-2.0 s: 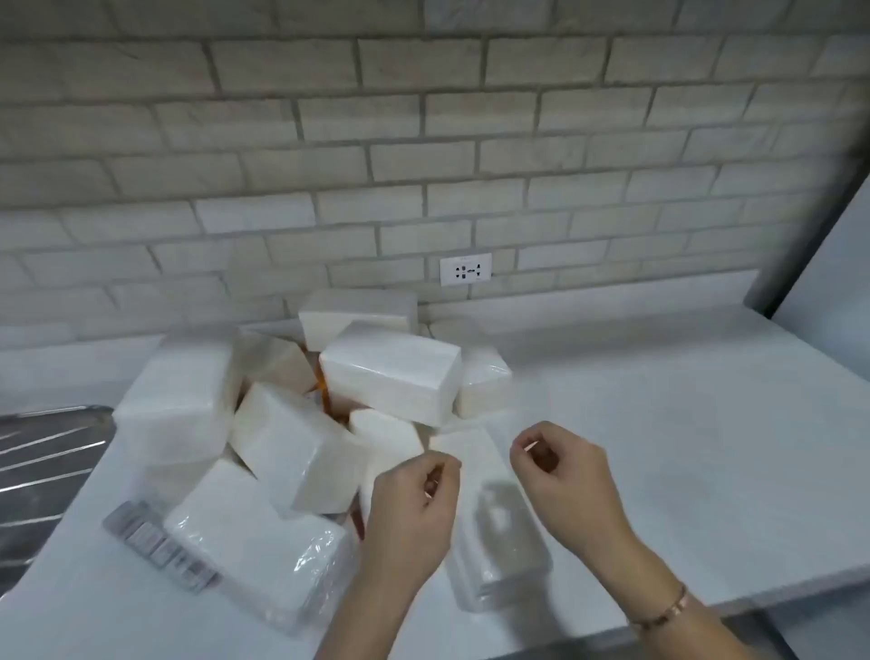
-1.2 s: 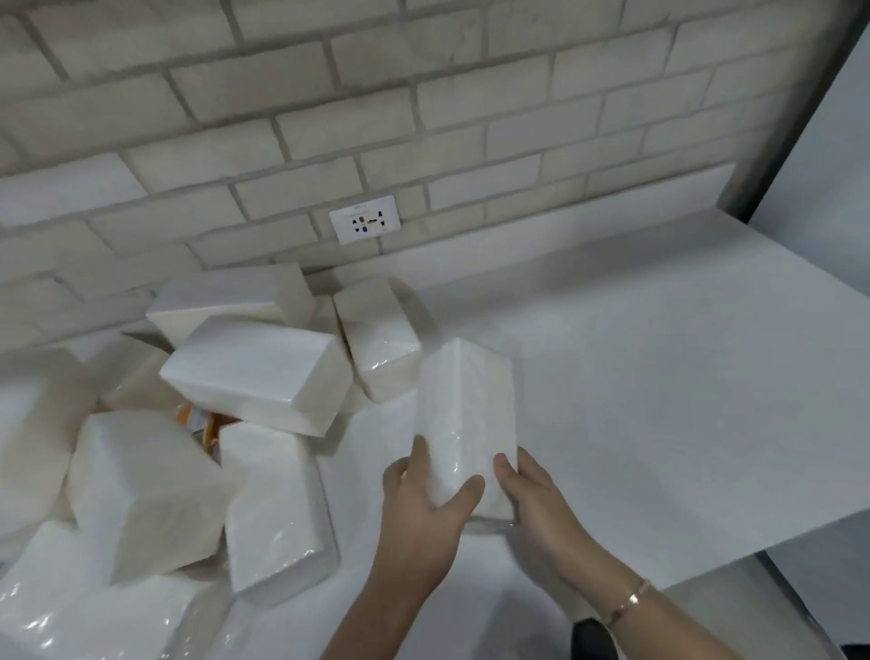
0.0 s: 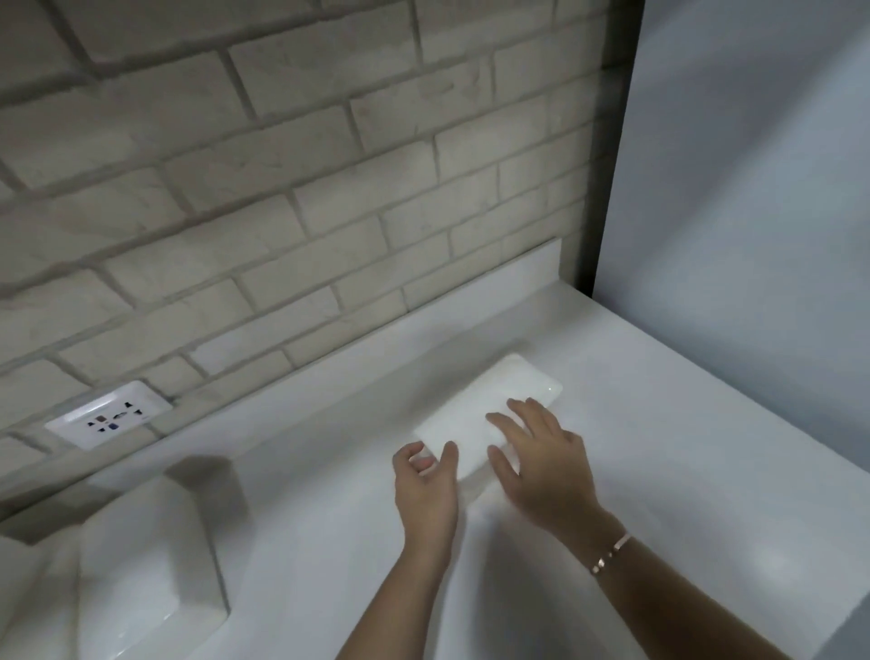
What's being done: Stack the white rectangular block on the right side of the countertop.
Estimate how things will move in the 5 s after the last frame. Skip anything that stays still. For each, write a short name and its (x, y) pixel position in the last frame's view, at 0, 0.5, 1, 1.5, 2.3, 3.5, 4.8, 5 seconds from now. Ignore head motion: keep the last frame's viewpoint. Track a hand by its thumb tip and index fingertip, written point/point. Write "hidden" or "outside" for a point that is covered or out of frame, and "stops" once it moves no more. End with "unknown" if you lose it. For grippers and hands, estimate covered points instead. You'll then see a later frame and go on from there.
white wrapped tissue pack: (487, 415) (539, 324) (552, 291) (560, 281) stops
white wrapped tissue pack: (150, 572) (150, 572) (150, 572) (150, 572) (150, 572) (167, 558) (373, 550) (424, 508)
left hand: (455, 443)/(428, 446) (523, 339)/(522, 343) (519, 355)/(521, 354) (485, 348)/(490, 344) (323, 544)/(337, 533) outside/(112, 647) (309, 621)/(286, 583) (376, 561)/(353, 527)
right hand: (497, 448)/(494, 418) (531, 340)/(544, 315) (542, 302)/(556, 281) (550, 284)/(563, 267) (467, 489)/(459, 496) (163, 622)/(164, 606) (395, 540)/(406, 519) (457, 493)/(465, 474)

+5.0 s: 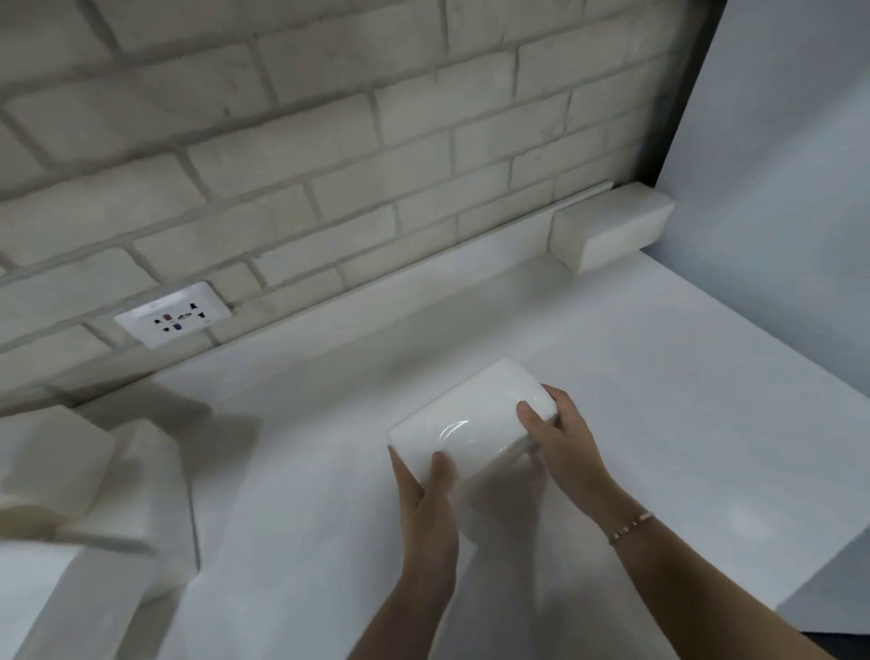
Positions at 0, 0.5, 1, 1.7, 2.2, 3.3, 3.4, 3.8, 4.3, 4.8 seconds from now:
white wrapped tissue pack: (472, 426) (570, 335) (613, 289) (638, 256) stops
white wrapped tissue pack: (61, 603) (61, 603) (61, 603) (61, 603) (61, 603) (61, 603) (61, 603) (61, 603) outside (272, 473)
left hand: (445, 458)/(419, 430) (552, 349)/(543, 334) (599, 295)/(594, 281) (622, 255)/(588, 257) (644, 300)/(640, 300) outside/(265, 652) outside outside outside (198, 559)/(164, 488)
right hand: (521, 405)/(527, 390) (637, 305)/(636, 290) (677, 260)/(667, 255) (699, 243)/(711, 252) (665, 335)/(672, 327) (326, 599)/(321, 599) (280, 627)/(274, 633) outside (1, 606)/(1, 597) (228, 525)/(287, 448)

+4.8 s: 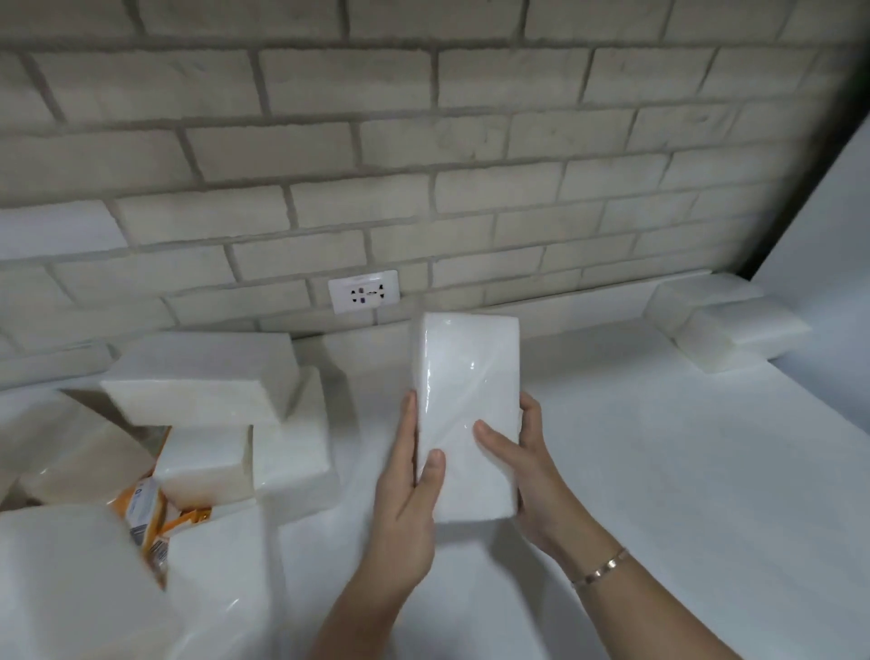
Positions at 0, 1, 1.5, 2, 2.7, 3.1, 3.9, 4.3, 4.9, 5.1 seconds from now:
white wrapped tissue pack: (466, 415) (711, 429) (779, 401) (801, 376) (793, 366) (790, 368) stops
white wrapped tissue pack: (75, 585) (75, 585) (75, 585) (75, 585) (75, 585) (75, 585) (75, 585) (75, 585) (75, 585) (48, 612)
left hand: (439, 451)/(412, 397) (695, 435)/(642, 439) (764, 430)/(759, 428) (789, 397)/(775, 397) (770, 380)/(759, 379) (736, 389)/(729, 381) (536, 464)/(557, 461) (421, 517)/(444, 516) (17, 610)/outside (45, 639)/(1, 632)
right hand: (473, 429)/(493, 394) (729, 434)/(721, 424) (795, 404)/(784, 391) (811, 381)/(803, 370) (796, 367)/(791, 359) (795, 367)/(795, 355) (632, 429)/(627, 422) (470, 475)/(460, 476) (102, 602)/(99, 578) (50, 615)/(98, 553)

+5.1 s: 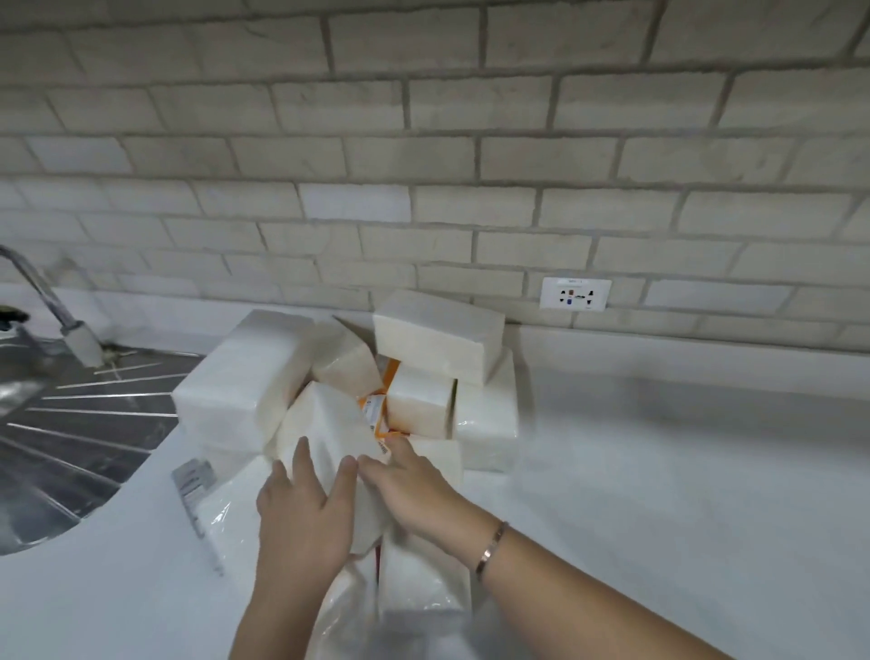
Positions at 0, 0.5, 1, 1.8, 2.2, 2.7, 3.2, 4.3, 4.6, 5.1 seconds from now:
white wrapped tissue pack: (330, 456) (334, 451) (482, 387) outside outside outside outside outside stops
left hand: (345, 467)/(314, 454) (364, 454)/(336, 437) (524, 465)/(479, 393) outside outside outside outside (839, 551)/(868, 564) (683, 531)/(692, 534) (490, 518)/(500, 514)
right hand: (356, 452)/(369, 428) (375, 441)/(363, 446) (561, 411)/(522, 409) outside outside outside outside outside (782, 543)/(773, 532) (520, 466)/(511, 461)

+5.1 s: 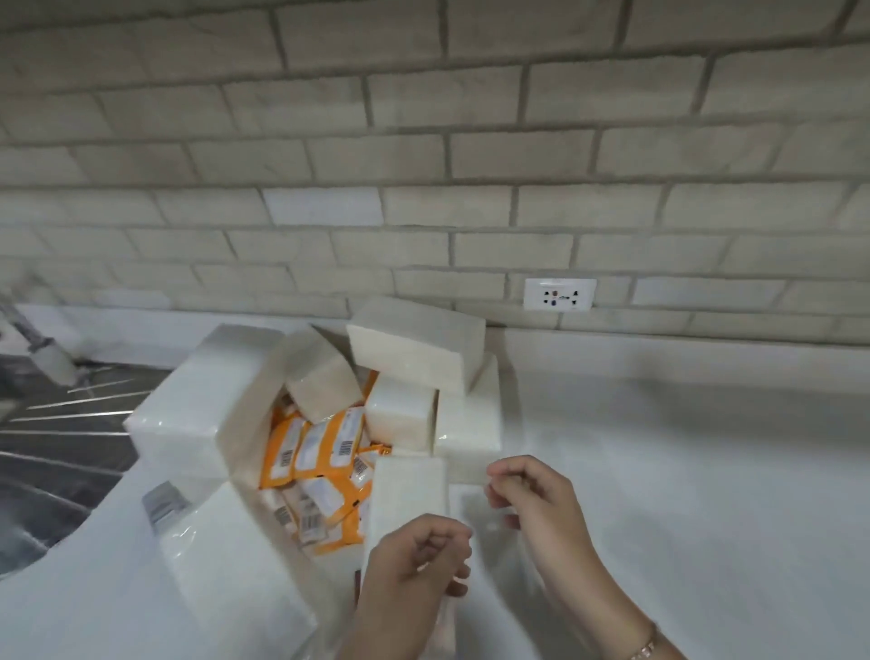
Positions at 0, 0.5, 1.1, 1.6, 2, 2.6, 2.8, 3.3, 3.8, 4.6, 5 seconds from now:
white wrapped tissue pack: (211, 399) (211, 399) (200, 391) (444, 456) (627, 460) outside outside outside outside outside outside
left hand: (461, 550)/(472, 544) (245, 440)/(131, 412) (236, 427)/(156, 395) (417, 515)/(395, 468) (610, 493)/(558, 460) outside outside outside outside outside outside
right hand: (495, 488)/(485, 484) (363, 525)/(353, 516) (365, 521)/(358, 513) (489, 444)/(467, 425) (660, 462)/(660, 436) outside outside outside outside outside outside

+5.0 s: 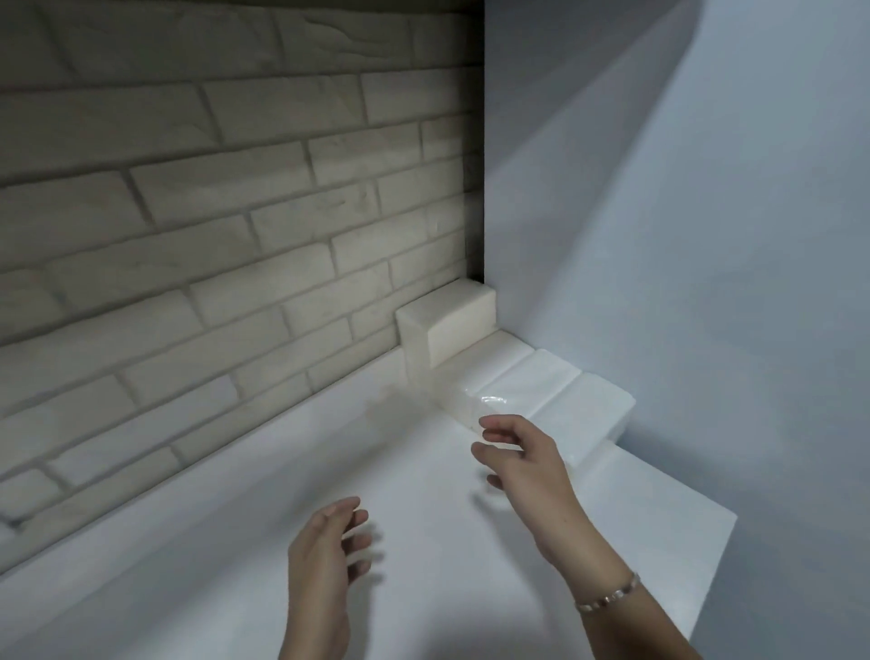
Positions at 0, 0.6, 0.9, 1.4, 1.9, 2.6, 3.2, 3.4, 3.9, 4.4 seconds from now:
white wrapped tissue pack: hidden hidden hidden hidden hidden hidden outside outside outside (412, 495)
left hand: (349, 508)/(361, 504) outside outside unknown
right hand: (477, 446)/(478, 422) outside outside outside unknown

